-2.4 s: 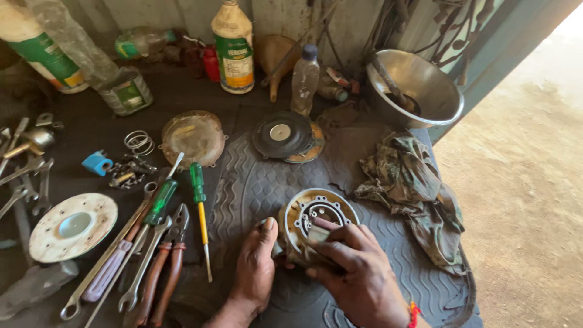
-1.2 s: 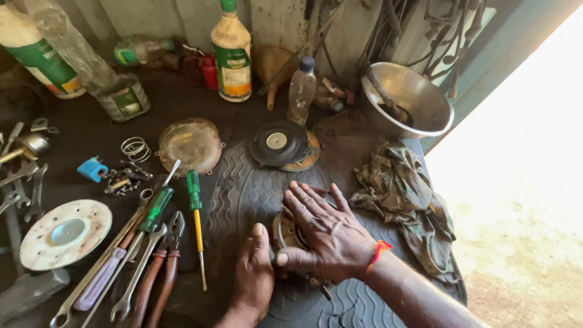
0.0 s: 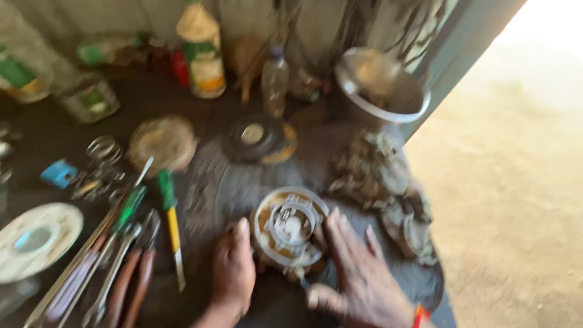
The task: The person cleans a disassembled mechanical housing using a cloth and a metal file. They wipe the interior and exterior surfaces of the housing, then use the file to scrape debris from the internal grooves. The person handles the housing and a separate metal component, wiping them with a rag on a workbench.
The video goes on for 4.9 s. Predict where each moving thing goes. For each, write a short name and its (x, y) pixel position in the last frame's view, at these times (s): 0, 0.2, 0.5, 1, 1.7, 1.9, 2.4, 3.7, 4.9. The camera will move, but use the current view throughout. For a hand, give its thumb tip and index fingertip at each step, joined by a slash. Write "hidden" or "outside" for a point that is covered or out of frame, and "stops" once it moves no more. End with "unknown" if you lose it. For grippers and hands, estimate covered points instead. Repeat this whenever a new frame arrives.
round metal housing: (291, 228) (291, 230) (298, 228) (290, 222) (298, 225) (305, 219) (298, 226) (292, 230) (279, 224)
folded brown sandpaper: (323, 233) (325, 235) (328, 237) (333, 241) hidden hidden hidden (378, 252) (380, 249)
left hand: (241, 223)/(253, 244) (244, 228)/(260, 240) (248, 227)/(265, 236) (240, 222)/(260, 230) (246, 228)/(261, 238) (250, 223)/(268, 234) (244, 231)/(256, 229) (295, 283)/(243, 207) (239, 189)/(259, 205)
right hand: (306, 285)/(331, 206) (307, 276)/(333, 204) (308, 283)/(340, 208) (300, 322)/(331, 235) (264, 327)/(272, 236) (273, 321)/(264, 240) (265, 288)/(263, 205) (383, 251)/(390, 225) (395, 248)/(386, 223)

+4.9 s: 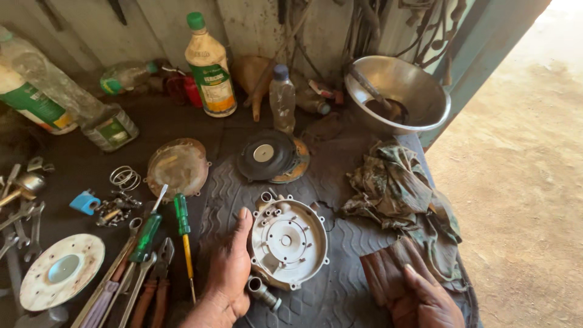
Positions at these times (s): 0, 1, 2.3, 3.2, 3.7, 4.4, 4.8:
round metal housing: (287, 243) (293, 259) (295, 257) (286, 261) (281, 264) (279, 273) (282, 272)
folded brown sandpaper: (394, 269) (369, 281) (366, 282) (362, 291) (359, 299) stops
pink patterned cloth: hidden hidden outside (262, 230) (295, 226) (288, 232) (296, 240)
left hand: (241, 212)/(265, 225) (267, 244)/(250, 254) (150, 254)/(171, 250) outside (284, 320)/(245, 243) (284, 312)/(249, 250) (278, 304)/(250, 250)
right hand: (409, 269)/(399, 240) (374, 270)/(389, 236) (375, 267)/(387, 240) (350, 277)/(353, 245) (282, 276)/(281, 241) (258, 303)/(268, 234) (256, 307)/(244, 269)

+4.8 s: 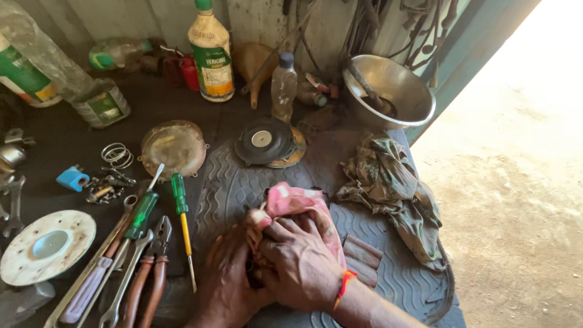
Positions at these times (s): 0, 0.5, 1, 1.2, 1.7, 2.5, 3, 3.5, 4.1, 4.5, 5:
round metal housing: (278, 251) (290, 237) (277, 255) (276, 256) (292, 238) (278, 238) (295, 237) (315, 210) (307, 204) (325, 213) (317, 216)
pink patterned cloth: (299, 214) (349, 223) (295, 217) (288, 213) (323, 205) (308, 229) (388, 212) (393, 235) (346, 207) (357, 211) (392, 222)
left hand: (276, 279)/(250, 226) (278, 284)/(248, 219) (282, 282)/(248, 227) (281, 282)/(252, 229) (278, 282)/(248, 220) (272, 285)/(251, 227) (283, 278)/(256, 218) (309, 211)/(301, 175) (304, 189)/(304, 173) (340, 202)/(333, 176) (328, 191)/(325, 177)
right hand: (260, 276)/(248, 241) (380, 200)/(361, 203) (257, 305)/(257, 234) (256, 302)/(256, 233) (352, 197)/(345, 195) (260, 278)/(247, 224) (431, 199)/(428, 188) (428, 231)/(419, 215) (321, 255)/(331, 200) (347, 227)/(344, 230) (413, 207)/(403, 193)

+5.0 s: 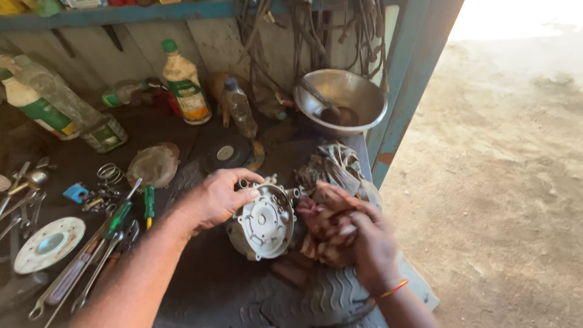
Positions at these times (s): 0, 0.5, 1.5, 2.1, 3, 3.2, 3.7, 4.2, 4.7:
round metal housing: (262, 220) (260, 218) (245, 226) (243, 232) (245, 240) (249, 241) (194, 249) (185, 251) (177, 253)
folded brown sandpaper: (293, 269) (293, 269) (293, 269) (293, 269) (293, 269) (293, 269) (293, 269) (287, 267) (209, 225)
pink patterned cloth: (330, 226) (293, 227) (373, 244) (274, 217) (279, 194) (281, 191) (301, 180) (299, 206) (299, 206)
left hand: (256, 197)/(262, 184) (275, 189)/(279, 179) (238, 194)/(246, 190) (250, 195)/(253, 189) (256, 200)/(258, 192) (258, 207)/(258, 198) (199, 233)/(205, 216) (191, 240)/(198, 218) (184, 238)/(195, 217)
right hand: (350, 211)/(341, 197) (267, 267)/(272, 256) (401, 220)/(387, 217) (251, 257)/(258, 215) (284, 220)/(282, 196) (291, 223)/(292, 213) (324, 185)/(339, 153) (283, 264)/(302, 252) (212, 242)/(213, 233)

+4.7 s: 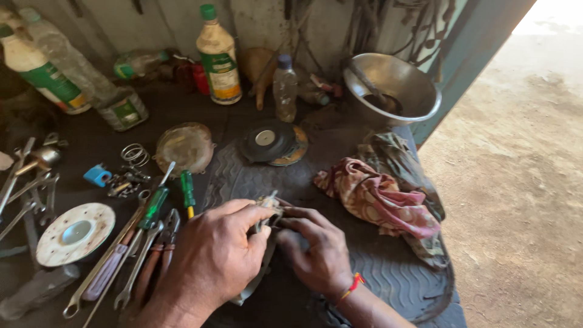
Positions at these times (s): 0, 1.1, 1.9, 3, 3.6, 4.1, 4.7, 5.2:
round metal housing: (258, 246) (260, 239) (258, 245) (239, 269) (245, 256) (248, 257) (256, 253) (250, 256)
folded brown sandpaper: (286, 215) (292, 226) (295, 228) (338, 240) (294, 222) (285, 223) (295, 226) (299, 220)
left hand: (265, 229)/(273, 206) (262, 264)/(265, 238) (258, 262)/(258, 241) (214, 294)/(217, 227) (238, 266)/(246, 227) (235, 263)/(246, 227) (244, 259)/(258, 229) (237, 255)/(244, 231)
right hand: (283, 233)/(284, 223) (291, 216)/(291, 215) (289, 226)/(295, 230) (362, 217)/(338, 215) (279, 317)/(277, 228) (293, 305)/(281, 231) (300, 299)/(287, 228) (297, 290)/(285, 224)

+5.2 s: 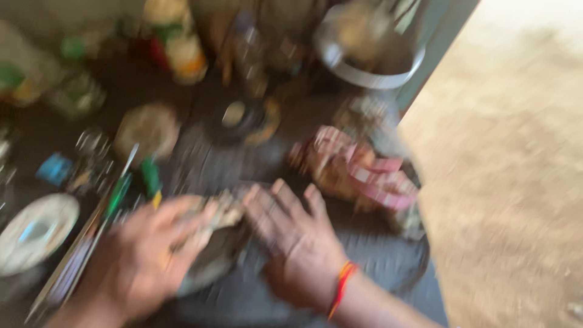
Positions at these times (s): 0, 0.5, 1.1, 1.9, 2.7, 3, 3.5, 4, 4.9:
round metal housing: (215, 239) (237, 217) (259, 205) (251, 204) (256, 213) (248, 194) (261, 214) (261, 198) (224, 195)
folded brown sandpaper: (251, 199) (358, 211) (346, 212) (291, 166) (297, 181) (253, 260) (238, 276) (247, 267) (292, 275)
left hand: (200, 238)/(207, 213) (218, 241)/(206, 196) (259, 211)/(252, 186) (249, 215)/(244, 187) (252, 217)/(245, 191) (232, 206)/(222, 176) (254, 248)/(246, 188) (263, 199)/(252, 168) (215, 201)/(205, 172)
right hand: (270, 269)/(251, 202) (353, 215)/(354, 204) (347, 222)/(344, 214) (270, 263)/(298, 182) (265, 275)/(286, 185) (278, 279)/(270, 265) (259, 290)/(244, 271) (291, 278)/(290, 272) (309, 285)/(302, 278)

